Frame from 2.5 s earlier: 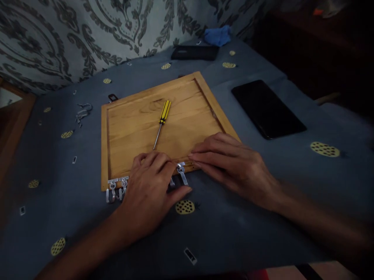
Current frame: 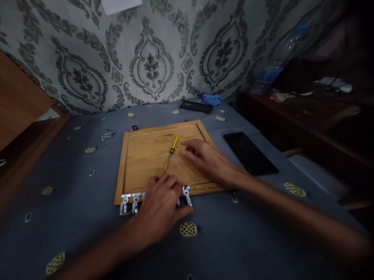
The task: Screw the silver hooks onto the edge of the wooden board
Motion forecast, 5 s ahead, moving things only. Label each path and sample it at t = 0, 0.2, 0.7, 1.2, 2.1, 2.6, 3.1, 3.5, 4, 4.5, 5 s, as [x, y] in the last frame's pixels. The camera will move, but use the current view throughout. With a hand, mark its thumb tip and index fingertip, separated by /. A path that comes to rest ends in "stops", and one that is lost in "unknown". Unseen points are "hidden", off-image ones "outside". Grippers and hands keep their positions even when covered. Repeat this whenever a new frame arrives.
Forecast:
yellow and black screwdriver: [172, 151] [172, 147] [192, 138] [205, 150] [197, 157] [195, 162] [196, 169] [191, 168] [198, 171] [200, 176] [203, 176]
right hand: [183, 150]/[180, 144] [166, 140]/[173, 135] [187, 134]/[190, 124] [195, 151]/[209, 151] [187, 161]/[200, 158] [184, 173]/[196, 166] [177, 179]/[187, 176] [179, 177]/[178, 165] [185, 178]/[186, 165] [185, 185]/[192, 175] [190, 178]/[198, 176]

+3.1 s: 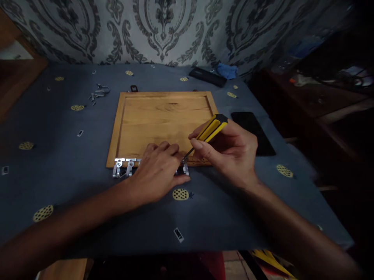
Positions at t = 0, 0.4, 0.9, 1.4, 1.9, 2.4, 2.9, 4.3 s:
yellow and black screwdriver: [205, 138] [201, 135] [209, 139] [211, 143] [216, 143] [219, 140] [216, 141] [214, 145]
right hand: [185, 144]/[195, 142] [190, 140]/[188, 128] [198, 141]/[198, 128] [196, 149]/[205, 140] [205, 141]/[213, 141] [209, 135]/[217, 142] [206, 137]/[216, 143] [209, 144]/[214, 142]

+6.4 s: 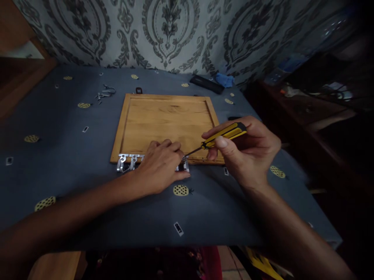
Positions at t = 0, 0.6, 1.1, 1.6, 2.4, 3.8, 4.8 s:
right hand: [214, 137]/[222, 137] [213, 135]/[222, 138] [216, 136]/[213, 126] [218, 136]/[217, 124] [216, 132]/[214, 130] [207, 149]/[210, 137] [213, 135]/[227, 135]

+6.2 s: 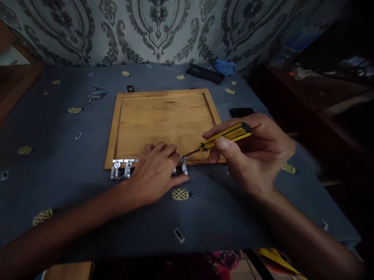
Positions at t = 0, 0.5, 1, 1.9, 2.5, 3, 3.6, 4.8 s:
yellow and black screwdriver: [216, 141] [216, 141] [210, 141] [216, 142] [213, 147] [223, 140] [213, 144] [225, 144]
right hand: [212, 138]/[224, 137] [210, 136]/[224, 139] [214, 141]/[207, 123] [211, 136]/[227, 138] [206, 147]/[214, 138] [225, 130]/[237, 129] [216, 141]/[218, 125] [221, 137]/[230, 142]

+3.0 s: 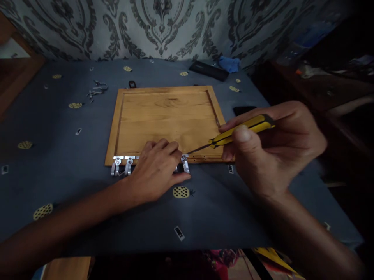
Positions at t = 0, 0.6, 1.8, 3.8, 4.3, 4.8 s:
yellow and black screwdriver: [230, 137] [219, 141] [232, 141] [241, 137] [220, 142] [214, 145]
right hand: [232, 127]/[245, 126] [223, 138]/[226, 121] [228, 134]/[237, 139] [242, 132]/[236, 125] [220, 138]/[219, 136] [207, 147]/[208, 133]

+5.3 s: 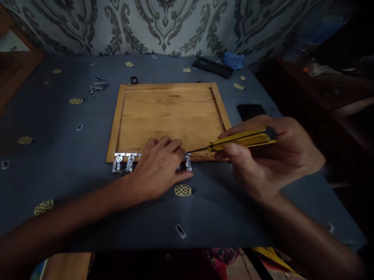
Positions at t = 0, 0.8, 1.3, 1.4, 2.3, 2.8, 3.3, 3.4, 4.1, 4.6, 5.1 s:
yellow and black screwdriver: [232, 142] [224, 142] [223, 142] [224, 144] [225, 141] [222, 137] [224, 145] [234, 144] [225, 141] [220, 139] [232, 138]
right hand: [220, 140]/[239, 144] [213, 140]/[226, 142] [207, 142]/[219, 148] [204, 143]/[225, 147] [214, 136]/[223, 143] [213, 137]/[212, 131] [208, 143]/[221, 147] [218, 139]/[228, 144] [209, 140]/[220, 144] [209, 141]/[215, 141] [219, 136]/[238, 141]

